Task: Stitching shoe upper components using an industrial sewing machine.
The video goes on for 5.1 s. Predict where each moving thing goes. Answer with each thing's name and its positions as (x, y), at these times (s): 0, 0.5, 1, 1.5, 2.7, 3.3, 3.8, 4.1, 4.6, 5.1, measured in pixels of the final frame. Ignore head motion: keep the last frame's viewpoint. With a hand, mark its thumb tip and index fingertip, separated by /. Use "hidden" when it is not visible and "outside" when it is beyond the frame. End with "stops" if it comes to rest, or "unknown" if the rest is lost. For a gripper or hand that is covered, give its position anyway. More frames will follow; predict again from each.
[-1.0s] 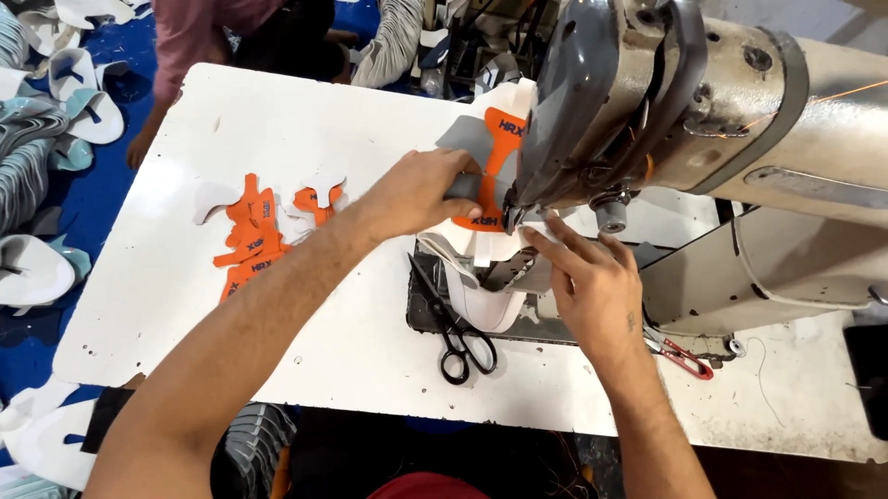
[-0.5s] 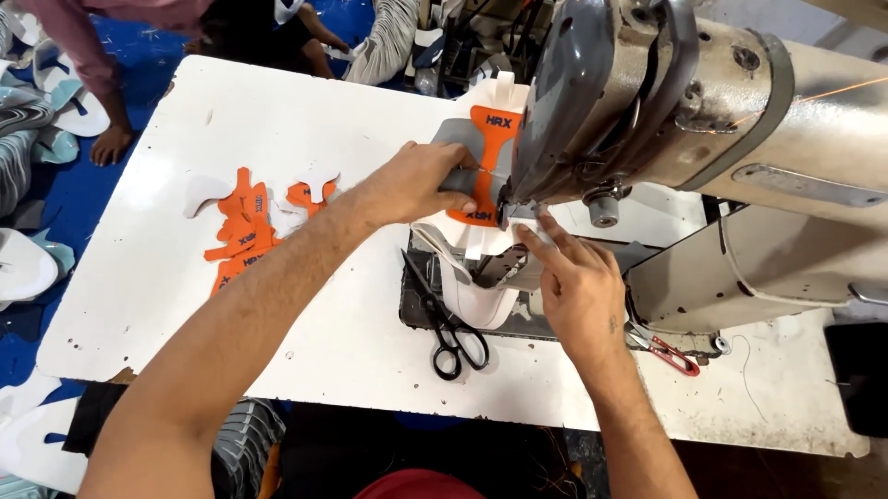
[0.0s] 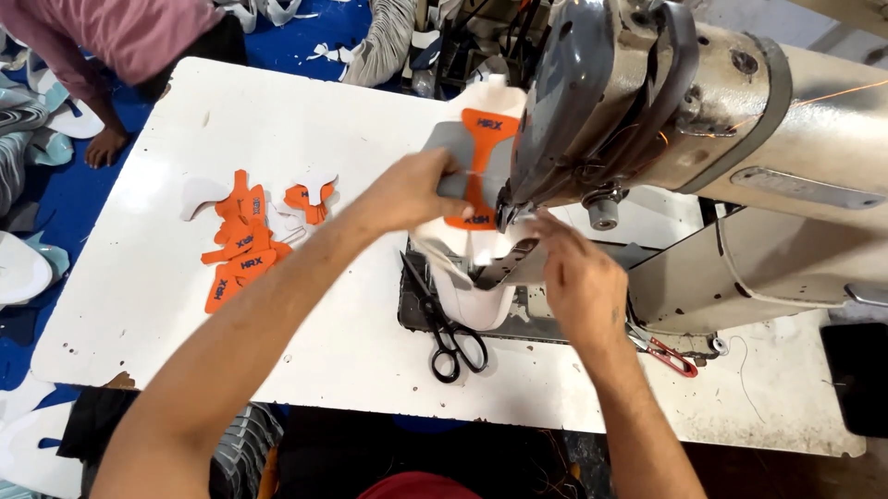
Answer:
grey and white shoe upper with orange HRX patch: (469, 230) (486, 254) (481, 238) (483, 249) (478, 244) (482, 232) (485, 240) (483, 254) (492, 256) (493, 241)
grey and white shoe upper with orange HRX patch: (480, 132) (423, 201) (414, 191) (416, 204) hidden hidden hidden hidden hidden hidden
black scissors: (443, 330) (443, 330) (443, 330) (436, 347) (453, 351) stops
left hand: (467, 213)/(451, 178) (490, 264)/(461, 237) (478, 246)/(449, 226) (390, 233)/(373, 223) (481, 240)/(481, 230) (474, 220)/(474, 212) (438, 222)/(441, 190) (456, 282)/(458, 253) (492, 306)/(486, 262) (498, 284)/(491, 241)
right hand: (557, 254)/(533, 219) (529, 193)/(526, 181) (559, 263)/(562, 256) (448, 378)/(452, 350) (494, 304)/(499, 273) (527, 269)/(520, 237) (530, 268)/(525, 236) (540, 276)/(517, 251) (550, 246)/(524, 233) (563, 232)/(533, 215)

